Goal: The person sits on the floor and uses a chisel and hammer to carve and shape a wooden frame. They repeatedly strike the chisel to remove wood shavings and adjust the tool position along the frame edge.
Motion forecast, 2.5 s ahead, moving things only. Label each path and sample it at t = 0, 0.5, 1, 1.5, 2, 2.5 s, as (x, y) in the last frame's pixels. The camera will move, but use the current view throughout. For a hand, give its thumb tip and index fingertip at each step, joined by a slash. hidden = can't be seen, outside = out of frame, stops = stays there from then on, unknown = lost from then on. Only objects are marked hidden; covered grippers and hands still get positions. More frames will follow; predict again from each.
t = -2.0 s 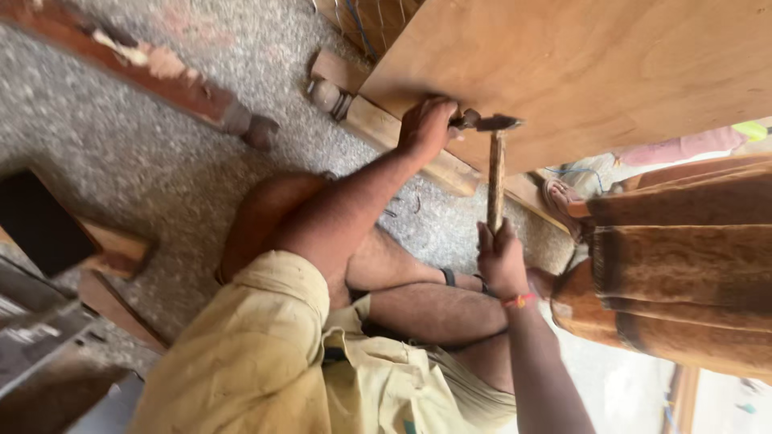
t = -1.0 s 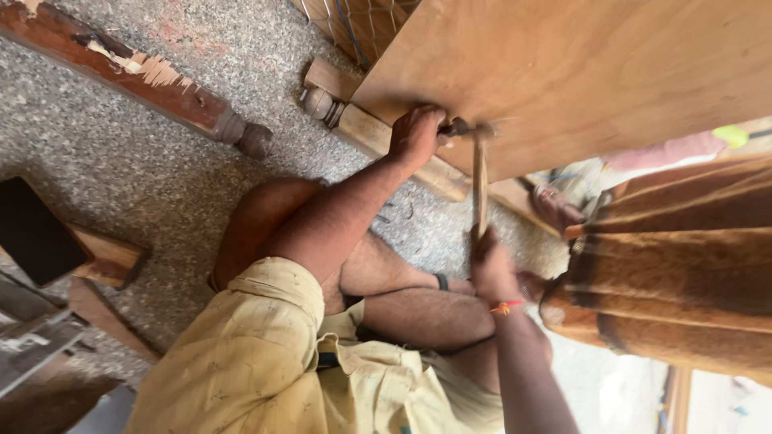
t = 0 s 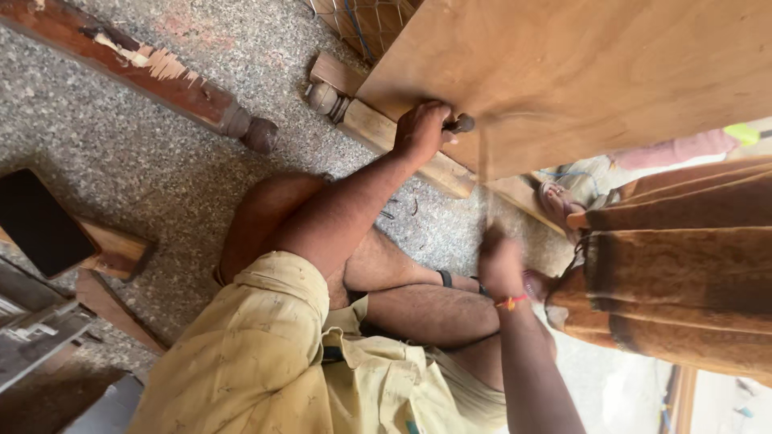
hammer with wooden handle: (487, 178) (505, 198) (526, 220) (551, 247) (596, 268) (651, 298)
dark metal chisel: (451, 124) (445, 128) (427, 121) (430, 124) stops
left hand: (451, 133)/(446, 122) (448, 125)/(445, 123) (432, 122)/(431, 100) (434, 133)/(428, 114) stops
right hand: (485, 220)/(489, 221) (480, 220)/(476, 231) (462, 203)/(461, 207) (498, 219)/(502, 216) (532, 228)/(538, 227) (574, 244)/(564, 244)

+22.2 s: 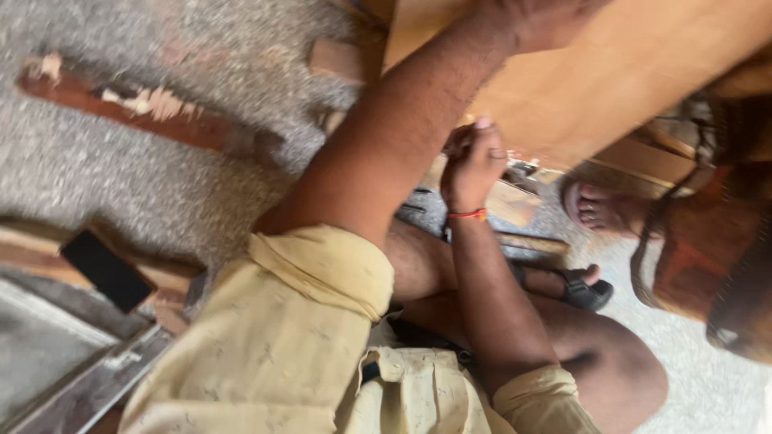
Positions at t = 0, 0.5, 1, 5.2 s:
dark metal chisel: (458, 142) (431, 104) (443, 101) (509, 157)
right hand: (490, 118)/(473, 140) (469, 56)/(463, 56) (487, 53)/(481, 74) (540, 122)/(525, 156)

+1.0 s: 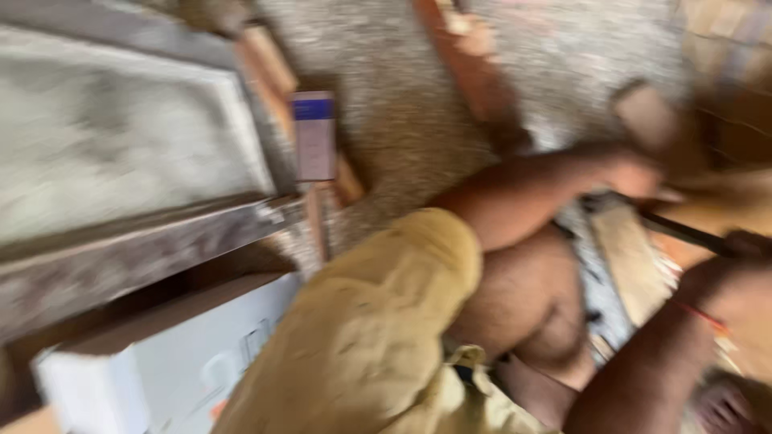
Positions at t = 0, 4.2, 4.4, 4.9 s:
dark metal chisel: (697, 236) (760, 362) (717, 400) (701, 426)
left hand: (689, 210)/(636, 198) (667, 183)/(736, 114) (554, 181)/(598, 163) (564, 185)/(575, 175)
right hand: outside/(770, 253) outside outside/(751, 399) (686, 399)/(682, 404)

